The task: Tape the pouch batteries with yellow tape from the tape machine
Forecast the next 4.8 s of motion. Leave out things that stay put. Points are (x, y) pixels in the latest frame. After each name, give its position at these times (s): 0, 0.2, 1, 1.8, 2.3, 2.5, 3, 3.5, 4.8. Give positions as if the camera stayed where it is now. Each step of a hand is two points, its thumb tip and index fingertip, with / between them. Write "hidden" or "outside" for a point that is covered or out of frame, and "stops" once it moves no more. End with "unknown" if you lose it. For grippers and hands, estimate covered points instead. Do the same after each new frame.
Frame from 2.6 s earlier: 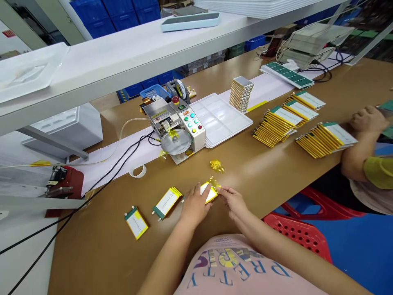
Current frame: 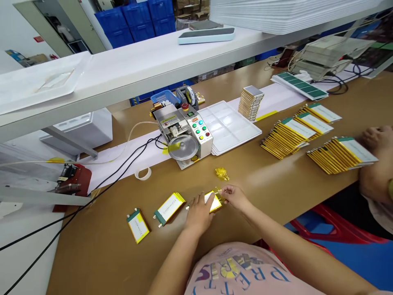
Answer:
silver pouch battery with yellow edges: (209, 203) (209, 202) (208, 213) (168, 208) stops
strip of yellow tape: (218, 195) (218, 195) (218, 205) (177, 198) stops
strip of yellow tape: hidden hidden hidden hidden (210, 162) (219, 176) (221, 173) hidden (218, 170)
left hand: (211, 214)/(213, 195) (212, 214)/(214, 196) (210, 223)/(209, 205) (169, 180)/(168, 178) (204, 170)/(204, 176) (217, 181)/(217, 187) (198, 190)/(197, 191) (172, 177)/(170, 177) (217, 211)/(214, 203)
right hand: (217, 191)/(222, 194) (216, 192)/(222, 195) (206, 176)/(195, 179) (197, 176)/(200, 175) (216, 177)/(212, 174) (220, 182)/(220, 180) (220, 173)/(226, 176) unknown

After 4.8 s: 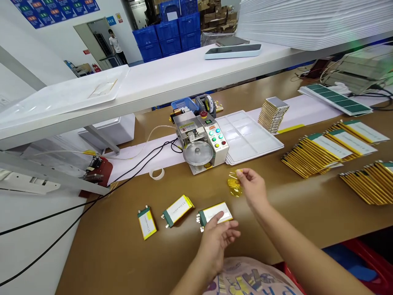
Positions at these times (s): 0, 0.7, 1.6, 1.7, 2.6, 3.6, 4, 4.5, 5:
silver pouch battery with yellow edges: (215, 215) (221, 212) (229, 216) (231, 220) (204, 211) (179, 206) stops
strip of yellow tape: (233, 179) (231, 204) (241, 214) (242, 218) (213, 204) (188, 201) stops
strip of yellow tape: hidden hidden hidden hidden hidden hidden hidden (202, 168) (224, 196)
left hand: (228, 219)/(225, 211) (224, 225)/(223, 206) (234, 231)/(235, 213) (236, 235)/(237, 216) (210, 223)/(210, 205) (183, 174)/(179, 168) (187, 171)/(186, 172) (205, 171)/(203, 173) (230, 203)/(226, 198)
right hand: (235, 174)/(235, 176) (229, 203)/(233, 202) (227, 186)/(215, 191) (227, 185)/(211, 194) (214, 214)/(211, 196) (222, 209)/(220, 202) (227, 207)/(225, 203) (226, 203)/(224, 199) (230, 192)/(229, 194)

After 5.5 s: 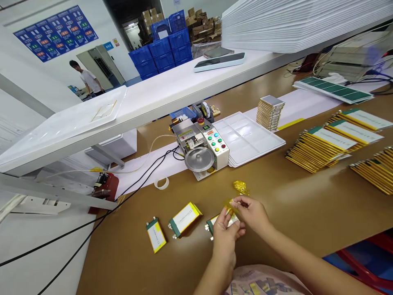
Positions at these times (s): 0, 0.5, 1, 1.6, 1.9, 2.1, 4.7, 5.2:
silver pouch battery with yellow edges: (222, 221) (227, 220) (228, 218) (239, 225) (201, 214) (189, 213) (186, 211) (186, 211)
strip of yellow tape: (232, 206) (236, 212) (237, 212) (249, 222) (210, 207) (197, 207) (193, 206) (193, 206)
left hand: (238, 219)/(225, 207) (234, 234)/(230, 214) (233, 232)/(233, 212) (245, 239)/(244, 221) (210, 225)/(206, 206) (194, 220)/(191, 201) (189, 153)/(190, 154) unknown
right hand: (234, 201)/(234, 203) (236, 208)/(241, 210) (239, 204)/(242, 205) (232, 190)/(215, 195) (242, 188)/(236, 189) (243, 186)/(244, 185) unknown

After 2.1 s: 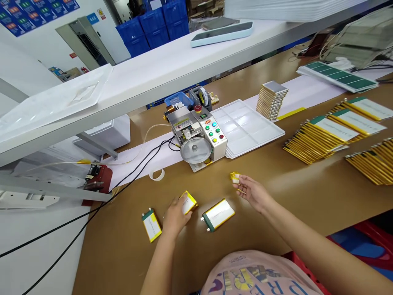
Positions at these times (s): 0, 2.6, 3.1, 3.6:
left hand: (188, 211)/(185, 193) (184, 143)/(185, 145) unknown

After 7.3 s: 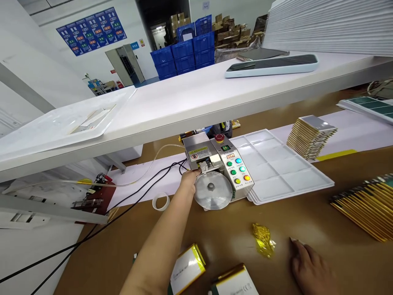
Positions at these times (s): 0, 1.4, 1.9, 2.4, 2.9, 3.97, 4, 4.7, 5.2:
left hand: (204, 171)/(200, 168) (153, 291)/(158, 287) outside outside outside outside outside outside outside
right hand: (296, 254)/(295, 240) (271, 210)/(266, 191) (255, 199)/(240, 181) (258, 200)/(242, 181) (264, 210)/(259, 188) (279, 243)/(274, 218) (280, 243)/(274, 218) stops

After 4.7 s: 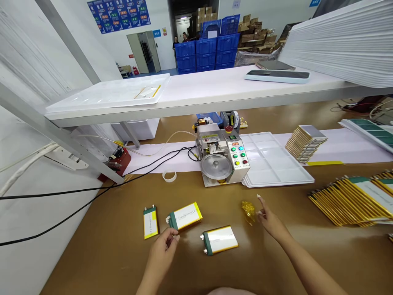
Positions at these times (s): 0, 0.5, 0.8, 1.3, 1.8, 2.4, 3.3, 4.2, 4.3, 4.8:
left hand: (178, 236)/(178, 237) (179, 237)/(180, 237) (181, 236)/(181, 236) (183, 235)/(182, 235) (183, 234)/(184, 234) (181, 236)/(181, 237) (200, 152)/(201, 153) (201, 148)/(201, 152) stops
right hand: (258, 212)/(258, 197) (258, 212)/(259, 196) (256, 190)/(258, 175) (251, 173)/(248, 158) (252, 174)/(245, 161) (255, 180)/(256, 163) (264, 200)/(267, 188) (260, 190)/(266, 179) (260, 188)/(265, 177) (248, 175)/(250, 165)

